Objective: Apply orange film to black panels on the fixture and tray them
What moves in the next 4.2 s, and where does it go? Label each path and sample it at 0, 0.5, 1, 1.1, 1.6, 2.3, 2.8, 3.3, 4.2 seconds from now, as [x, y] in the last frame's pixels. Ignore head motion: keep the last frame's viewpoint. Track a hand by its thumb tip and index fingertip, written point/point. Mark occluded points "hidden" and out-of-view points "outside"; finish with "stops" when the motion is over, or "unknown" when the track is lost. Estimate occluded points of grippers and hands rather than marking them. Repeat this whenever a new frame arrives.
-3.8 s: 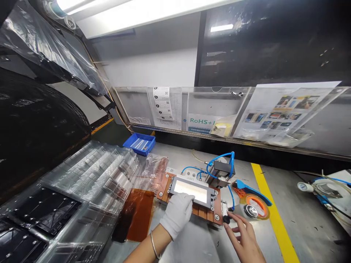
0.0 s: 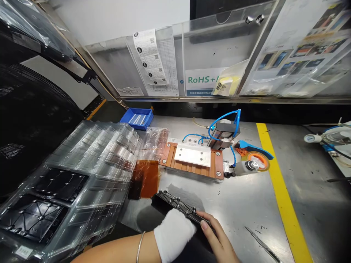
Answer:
black ribbed plastic panel: [184, 214] [186, 220] [191, 216] [188, 224] [185, 229] [187, 228] [186, 228] [181, 231] [176, 250]
left hand: [194, 217]/[199, 211] [177, 217]/[175, 213] unknown
right hand: [203, 220]/[197, 214] [205, 225]/[198, 217] [209, 218]/[203, 213] [214, 220]/[206, 217] [209, 200]/[205, 195] [205, 205]/[201, 210] [201, 209]/[196, 210] [197, 225]/[193, 228] [216, 234]/[201, 221]

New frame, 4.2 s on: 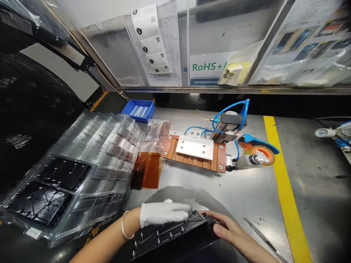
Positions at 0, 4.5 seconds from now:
black ribbed plastic panel: [175, 237] [83, 158]
left hand: [186, 213]/[188, 209] [50, 179]/[53, 175]

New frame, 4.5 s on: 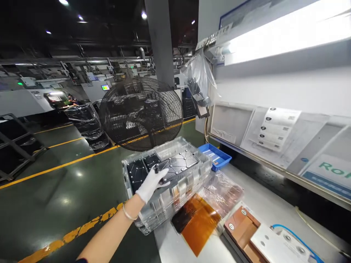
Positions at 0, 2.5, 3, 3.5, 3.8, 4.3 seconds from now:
black ribbed plastic panel: [174, 166] [187, 165] stops
small white cloth wad: hidden hidden [231, 250] outside outside outside

